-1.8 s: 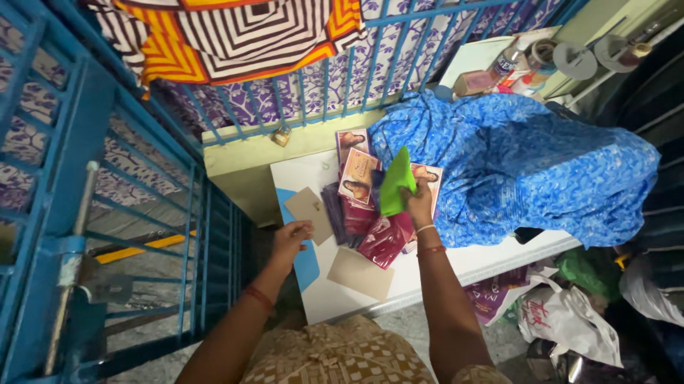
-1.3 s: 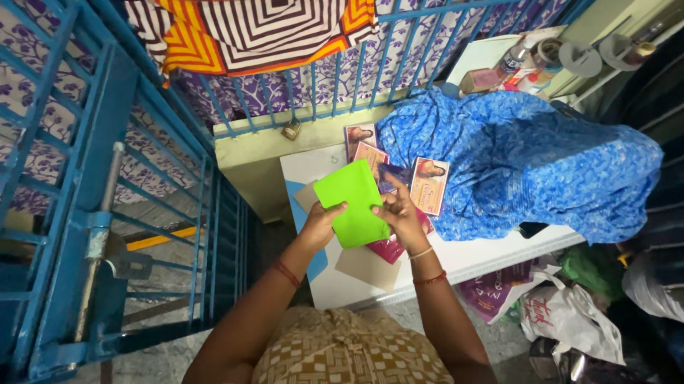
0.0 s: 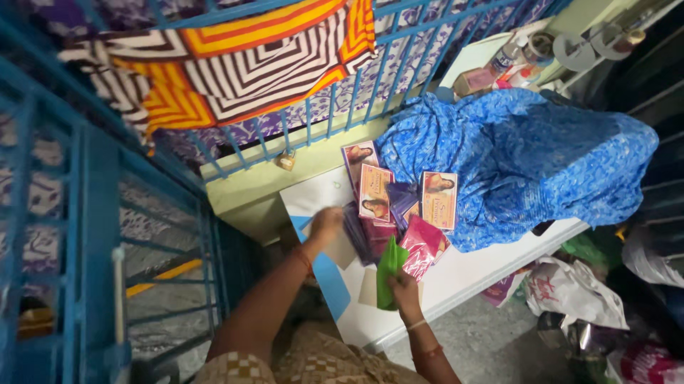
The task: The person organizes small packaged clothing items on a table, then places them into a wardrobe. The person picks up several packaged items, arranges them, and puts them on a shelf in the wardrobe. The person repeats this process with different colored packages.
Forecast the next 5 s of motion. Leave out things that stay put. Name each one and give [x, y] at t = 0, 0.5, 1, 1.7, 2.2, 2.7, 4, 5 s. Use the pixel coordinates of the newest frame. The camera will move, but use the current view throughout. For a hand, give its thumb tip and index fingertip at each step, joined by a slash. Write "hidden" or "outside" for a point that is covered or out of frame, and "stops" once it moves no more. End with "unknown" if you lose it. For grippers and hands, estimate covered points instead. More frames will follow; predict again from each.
folded green cloth: [390, 273] [403, 291] [398, 287] [401, 283] [409, 264] [420, 225] [466, 228] [404, 231]
clear plastic sleeve: hidden hidden [329, 198] [326, 184] [370, 183] [393, 209] [367, 216] [382, 229]
left hand: [343, 214]/[342, 216] [332, 194]/[337, 191] [325, 195]/[325, 193] [315, 161]/[317, 161] [349, 184]/[346, 178] [369, 228]/[369, 225] [371, 231]/[357, 196] [366, 236]/[376, 227]
right hand: [388, 275]/[386, 268] [402, 299]/[399, 292] [399, 295]/[396, 287] [403, 291]/[399, 284] [412, 269]/[430, 235] [423, 238]/[414, 225] [444, 233]/[446, 229] [400, 237]/[395, 236]

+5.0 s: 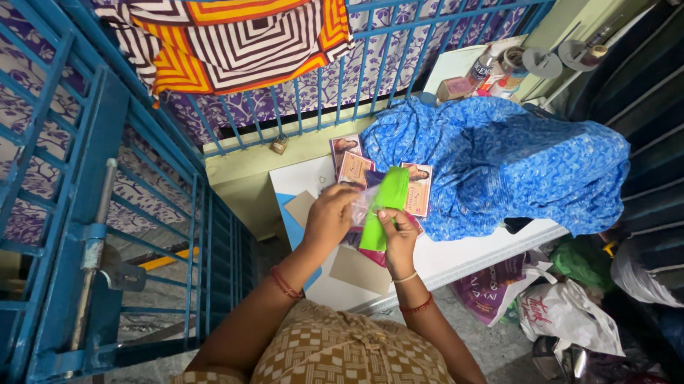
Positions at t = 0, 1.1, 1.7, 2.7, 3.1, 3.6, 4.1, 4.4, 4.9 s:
folded green cloth: [386, 208] [382, 248] [385, 256] [373, 233] [366, 231] [373, 247] [418, 227] [441, 239] [445, 273]
clear plastic sleeve: [364, 202] [375, 192] [378, 195] [354, 203] [351, 197] [375, 194] [421, 182] [452, 197] [458, 218]
left hand: [348, 203]/[357, 194] [356, 224]/[367, 210] [367, 229]/[377, 205] [357, 221]/[362, 215] [361, 220]/[367, 216] [366, 221]/[373, 216] [411, 231]/[407, 200] [436, 228]/[439, 224] [446, 249]/[448, 252]
right hand: [382, 214]/[378, 213] [383, 258]/[380, 230] [388, 263]/[381, 240] [381, 262]/[368, 243] [377, 261]/[365, 241] [377, 254]/[372, 226] [408, 251]/[418, 232] [433, 265]/[449, 246] [450, 282]/[469, 278]

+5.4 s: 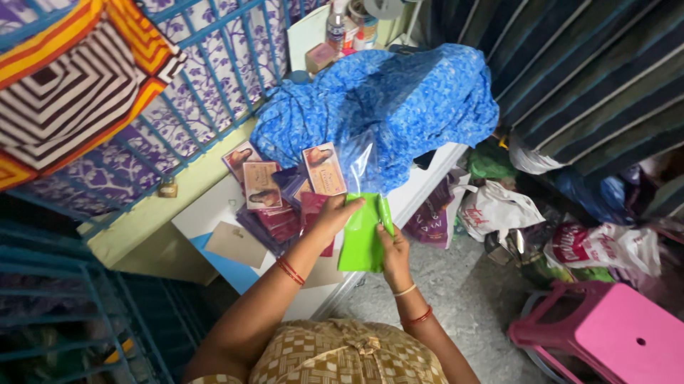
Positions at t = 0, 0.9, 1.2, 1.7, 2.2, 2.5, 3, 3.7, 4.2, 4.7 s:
folded green cloth: [364, 233] [292, 232] [273, 236] [269, 227] [294, 237] [292, 236] [295, 228] [305, 217] [332, 211] [371, 212]
clear plastic sleeve: [362, 171] [273, 179] [252, 193] [248, 195] [277, 212] [272, 212] [278, 209] [289, 188] [321, 178] [364, 177]
left hand: [362, 201]/[364, 204] [285, 214]/[288, 209] [264, 230]/[269, 223] [255, 223]/[261, 217] [288, 238]/[292, 234] [287, 234]/[291, 234] [277, 229]/[284, 228] [299, 221]/[295, 214] [328, 208]/[322, 200] [359, 208]/[362, 211]
right hand: [380, 228]/[373, 224] [306, 214]/[295, 211] [282, 217]/[283, 219] [287, 233]/[290, 231] [314, 247]/[316, 234] [303, 256]/[301, 238] [313, 251]/[306, 234] [318, 245]/[311, 233] [343, 245]/[332, 231] [383, 250]/[377, 228]

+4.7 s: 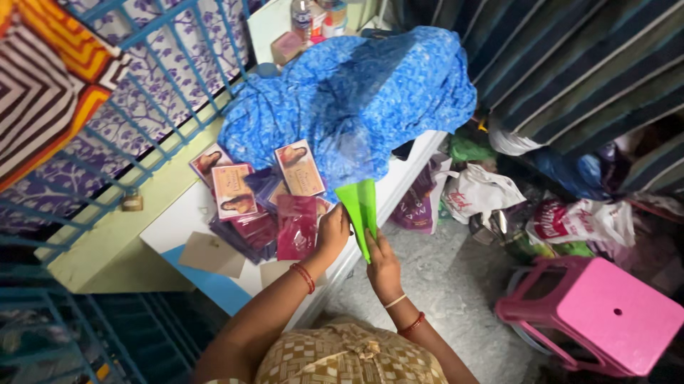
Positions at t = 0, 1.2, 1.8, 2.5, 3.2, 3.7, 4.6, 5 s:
folded green cloth: [360, 213] [385, 218] [360, 202] [320, 196] [275, 208] [309, 219] [251, 245] [257, 250]
clear plastic sleeve: [351, 176] [384, 202] [358, 199] [320, 196] [275, 208] [309, 219] [251, 245] [257, 250]
pink cloth packet: [297, 226] [297, 226] [297, 226] [297, 226] [297, 226] [297, 226] [306, 221] [305, 211]
left hand: [347, 210]/[351, 211] [381, 215]/[391, 209] [363, 215]/[372, 206] [308, 220]/[358, 219] [309, 230]/[282, 205] [296, 217]/[303, 212] [241, 245]/[240, 239] [247, 251]/[211, 233]
right hand: [375, 252]/[367, 230] [402, 259]/[416, 240] [389, 226]/[387, 223] [353, 163]/[333, 182] [297, 171]/[281, 193] [313, 205]/[312, 203] [323, 219]/[331, 214] [313, 211]/[318, 206]

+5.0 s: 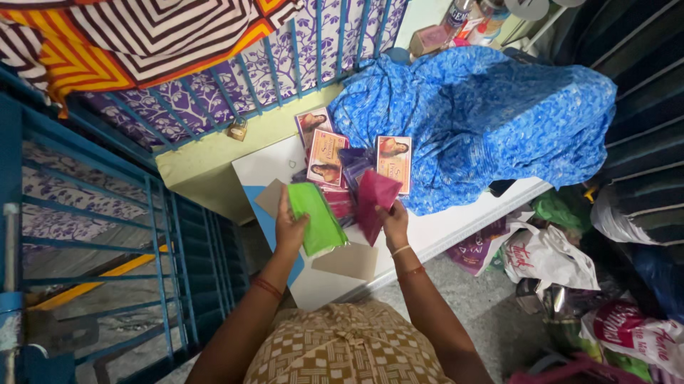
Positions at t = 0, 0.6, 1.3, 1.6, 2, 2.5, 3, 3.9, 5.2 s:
folded green cloth: [316, 219] [334, 168] [337, 167] [338, 169] [336, 207] [331, 216] hidden hidden hidden
clear plastic sleeve: [316, 219] [334, 168] [337, 167] [338, 169] [336, 207] [331, 216] hidden hidden hidden
pink cloth packet: [375, 204] [358, 198] [347, 224] [345, 234] [390, 212] [386, 232] [287, 250] [278, 199] [315, 222]
dark purple cloth packet: [393, 163] [393, 163] [393, 163] [393, 163] [393, 163] [393, 163] [393, 163] [400, 163] [320, 180]
left hand: [307, 215]/[285, 186] [312, 195]/[341, 182] [328, 200]/[337, 196] [326, 198]/[337, 193] [310, 187]/[329, 179] [305, 190]/[331, 188] [324, 207]/[329, 193] [272, 194]/[273, 181] [295, 172]/[304, 168]
right hand: [377, 206]/[384, 203] [347, 216]/[344, 198] [375, 207]/[387, 189] [377, 212]/[380, 210] [434, 187]/[437, 186] [440, 200]/[449, 192] [348, 248]/[338, 236] [400, 192]/[410, 188] [344, 226]/[351, 204]

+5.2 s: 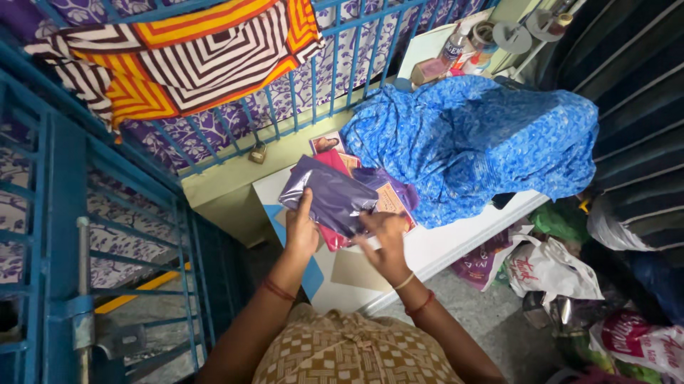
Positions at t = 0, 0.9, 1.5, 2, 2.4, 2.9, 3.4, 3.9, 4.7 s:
pink cloth packet: [333, 234] [328, 241] [315, 243] [329, 240] [330, 237] [323, 233] [273, 179] [260, 184] [260, 254]
dark purple cloth packet: [331, 197] [323, 202] [306, 205] [320, 201] [324, 198] [334, 200] [312, 196] [303, 197] [273, 200]
beige cardboard insert: hidden hidden hidden hidden hidden [376, 201] [377, 216] [346, 268] [346, 268]
left hand: [307, 191]/[315, 187] [294, 198]/[306, 188] [279, 204]/[287, 194] [293, 199]/[306, 190] [298, 196]/[309, 188] [293, 193]/[304, 185] [269, 195]/[279, 187] [262, 201]/[267, 193] [235, 254]/[223, 232]
right hand: [357, 239]/[363, 217] [366, 220]/[362, 219] [352, 217]/[350, 212] [361, 212]/[357, 213] [366, 208]/[363, 211] [372, 209]/[365, 201] [401, 224]/[400, 226] [368, 248]/[381, 238] [293, 186]/[287, 160]

